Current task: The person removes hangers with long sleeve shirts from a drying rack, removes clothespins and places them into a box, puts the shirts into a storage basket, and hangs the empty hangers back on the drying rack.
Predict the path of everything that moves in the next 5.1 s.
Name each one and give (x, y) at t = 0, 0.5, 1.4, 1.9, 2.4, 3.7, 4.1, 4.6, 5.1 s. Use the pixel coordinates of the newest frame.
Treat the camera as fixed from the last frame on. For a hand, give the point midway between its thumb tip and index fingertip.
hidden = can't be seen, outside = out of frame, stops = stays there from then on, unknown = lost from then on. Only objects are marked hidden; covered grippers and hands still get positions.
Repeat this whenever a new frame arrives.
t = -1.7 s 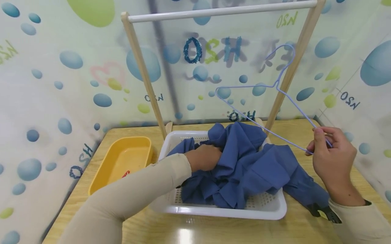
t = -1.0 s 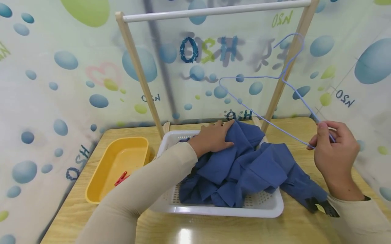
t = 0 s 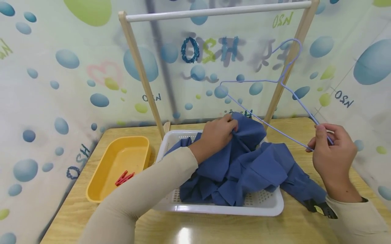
blue long-sleeve shirt: (235, 165) (239, 172) (242, 174) (242, 174) (242, 183) (238, 183) (234, 175) (221, 162) (215, 158)
light blue wire hanger: (281, 91) (282, 91) (279, 92) (278, 93) (281, 93) (289, 92) (285, 91) (284, 90) (282, 91)
left hand: (231, 130) (233, 151) (230, 169) (231, 170) (263, 156) (269, 152) (250, 142) (219, 122) (202, 110)
right hand: (315, 126) (315, 126) (310, 126) (310, 127) (314, 126) (324, 126) (321, 125) stops

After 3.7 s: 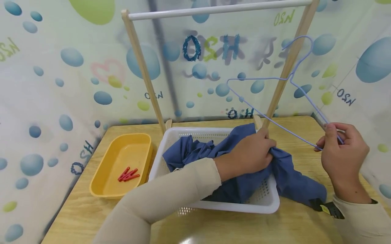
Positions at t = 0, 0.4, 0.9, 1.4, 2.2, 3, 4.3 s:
blue long-sleeve shirt: (238, 180) (234, 171) (221, 158) (215, 155) (218, 163) (220, 168) (220, 168)
light blue wire hanger: (290, 89) (286, 89) (285, 88) (282, 88) (279, 89) (280, 93) (278, 92)
left hand: (269, 150) (250, 140) (220, 119) (203, 107) (199, 154) (205, 163) (213, 148)
right hand: (324, 124) (321, 123) (319, 123) (318, 123) (315, 123) stops

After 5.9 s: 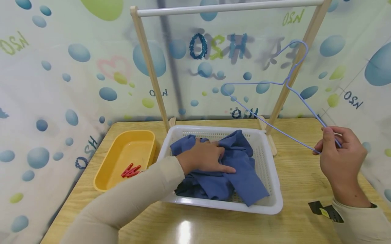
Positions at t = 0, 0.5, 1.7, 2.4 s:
blue long-sleeve shirt: (223, 175) (227, 171) (216, 165) (216, 165)
light blue wire hanger: (287, 94) (286, 94) (304, 42) hidden
left hand: (224, 166) (225, 164) (201, 148) unknown
right hand: (320, 128) (320, 128) (345, 79) unknown

